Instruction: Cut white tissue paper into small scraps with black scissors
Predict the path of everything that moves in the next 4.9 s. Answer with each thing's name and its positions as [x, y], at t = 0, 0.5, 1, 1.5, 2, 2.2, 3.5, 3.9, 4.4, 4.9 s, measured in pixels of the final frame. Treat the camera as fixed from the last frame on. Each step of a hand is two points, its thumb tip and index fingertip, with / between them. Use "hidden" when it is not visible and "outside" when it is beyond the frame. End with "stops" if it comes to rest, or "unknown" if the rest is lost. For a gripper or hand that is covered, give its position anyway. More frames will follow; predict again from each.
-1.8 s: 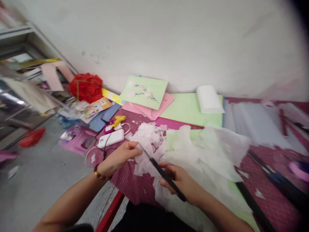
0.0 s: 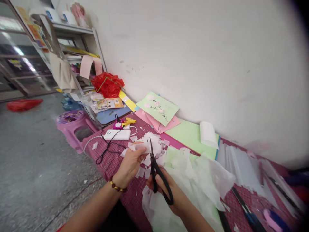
black scissors: [156, 170] [160, 169] [159, 164] [164, 162] [162, 165] [161, 163] [165, 166] [163, 165] [171, 162] [169, 169]
small white tissue piece: [144, 148] [151, 142] [150, 142] [147, 141] [150, 141] [151, 140] [157, 138] [155, 137] hidden hidden
left hand: [148, 149]/[142, 145] [153, 142]/[148, 140] [152, 143]/[147, 141] [144, 139]/[140, 138] [152, 140]/[148, 138] [153, 141]/[150, 139] [158, 144]/[157, 137] [155, 145]/[157, 135] [148, 151]/[149, 142] [153, 138]/[149, 138]
right hand: [156, 174]/[151, 171] [159, 170]/[155, 167] [156, 164]/[155, 164] [163, 164]/[160, 167] [159, 165]/[157, 167] [158, 164]/[156, 165] [164, 167]/[160, 170] [160, 165]/[157, 165] [173, 162]/[165, 164] [173, 172]/[163, 172]

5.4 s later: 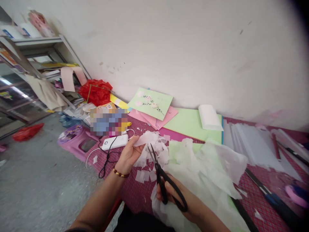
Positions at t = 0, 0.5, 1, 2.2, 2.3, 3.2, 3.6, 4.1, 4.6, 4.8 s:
black scissors: [161, 176] [162, 172] [163, 175] [164, 168] [164, 171] [164, 168] [161, 171] [161, 170] [162, 169] [163, 165]
white tissue strip: [146, 139] [147, 155] [149, 145] [144, 144] [145, 143] [144, 145] [147, 145] [147, 146] [149, 146] [144, 143]
left hand: [140, 138]/[137, 139] [151, 153]/[149, 153] [151, 148]/[145, 147] [143, 145]/[140, 146] [144, 142]/[141, 144] [143, 148]/[140, 149] [148, 145]/[144, 146] [149, 147]/[144, 148] [151, 148]/[146, 150] [144, 144]/[141, 146]
right hand: [165, 181]/[156, 178] [157, 178]/[154, 172] [157, 183]/[155, 172] [165, 173]/[160, 171] [164, 175]/[160, 174] [161, 172]/[160, 172] [160, 175]/[157, 172] [163, 177]/[157, 171] [161, 173]/[160, 174] [169, 171]/[161, 171]

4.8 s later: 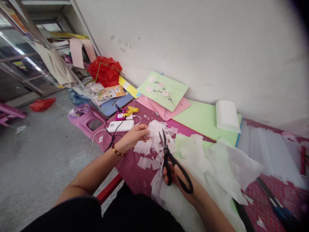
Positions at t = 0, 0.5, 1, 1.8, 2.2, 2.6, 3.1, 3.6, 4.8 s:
black scissors: [169, 157] [177, 155] [172, 161] [170, 160] [173, 157] [170, 159] [172, 157] [170, 160] [175, 155]
left hand: [151, 133]/[148, 134] [155, 144]/[157, 146] [160, 127]/[160, 124] [158, 139]/[167, 125] [154, 139]/[150, 139] [157, 133]/[153, 133] [159, 137]/[156, 137] [157, 133]/[153, 132] [151, 127]/[150, 127]
right hand: [175, 165]/[165, 162] [184, 160]/[171, 155] [176, 172]/[166, 160] [173, 168]/[166, 168] [173, 162]/[167, 162] [175, 168]/[165, 164] [173, 161]/[167, 159] [172, 166]/[165, 167] [184, 160]/[169, 154]

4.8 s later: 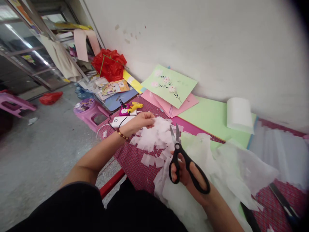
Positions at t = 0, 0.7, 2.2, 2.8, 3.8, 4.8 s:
black scissors: [181, 154] [189, 152] [197, 153] [181, 160] [169, 150] [174, 153]
small white tissue piece: hidden hidden hidden [165, 127] [148, 126] [156, 124]
left hand: [155, 124]/[154, 124] [153, 123]/[155, 123] [181, 142]/[175, 142] [165, 133]/[169, 127] [148, 128]/[146, 128] [161, 123]/[156, 125]
right hand: [191, 161]/[174, 153] [199, 159]/[181, 152] [206, 162]/[190, 153] [187, 173]/[175, 157] [171, 157]/[167, 155] [178, 161]/[170, 161]

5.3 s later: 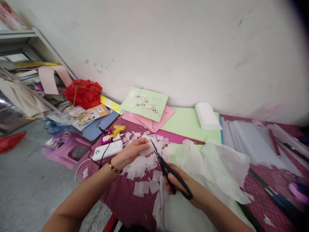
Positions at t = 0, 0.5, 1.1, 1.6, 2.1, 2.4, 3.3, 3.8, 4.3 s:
black scissors: [166, 168] [166, 164] [163, 169] [161, 163] [205, 190] [198, 198] [201, 205] [198, 196] [169, 177]
pile of small white tissue scraps: [144, 157] [144, 157] [144, 157] [144, 157] [145, 147] [140, 153] [137, 159] [137, 152] [135, 152]
left hand: [152, 146]/[148, 148] [149, 149]/[144, 150] [150, 149]/[146, 151] [138, 145]/[141, 138] [153, 164]/[157, 164] [147, 151]/[150, 148] unknown
right hand: [167, 173]/[164, 175] [167, 169]/[165, 173] [161, 173]/[159, 169] [168, 167]/[160, 172] [225, 207]/[194, 187] [217, 219]/[190, 196] [216, 223]/[192, 199] [209, 203]/[191, 188] [174, 185]/[166, 177]

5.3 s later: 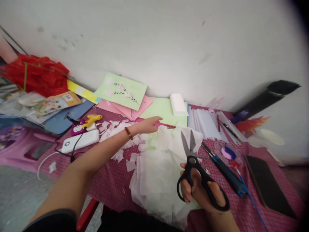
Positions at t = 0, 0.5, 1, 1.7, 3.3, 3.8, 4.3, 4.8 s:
black scissors: [195, 168] [198, 168] [213, 170] [231, 164] [205, 165] [213, 170] [217, 176] [214, 169]
translucent white tissue sheet: hidden [175, 138] [163, 122] [188, 116] [152, 110] [157, 122] [157, 122] hidden
translucent white tissue sheet: hidden hidden hidden hidden hidden [152, 176] [152, 176] [163, 116]
left hand: [155, 130]/[163, 121] [173, 127]/[170, 122] [160, 118]/[164, 108] [179, 110]/[179, 111] [151, 97]/[150, 97] [157, 159]/[160, 157] [147, 173]/[148, 173] [160, 108]/[162, 107]
right hand: [211, 182]/[184, 164] [215, 184]/[187, 165] [231, 187]/[201, 164] [249, 181]/[215, 158] [209, 155]/[192, 163] [235, 192]/[200, 164] [238, 204]/[205, 171] [233, 193]/[202, 165]

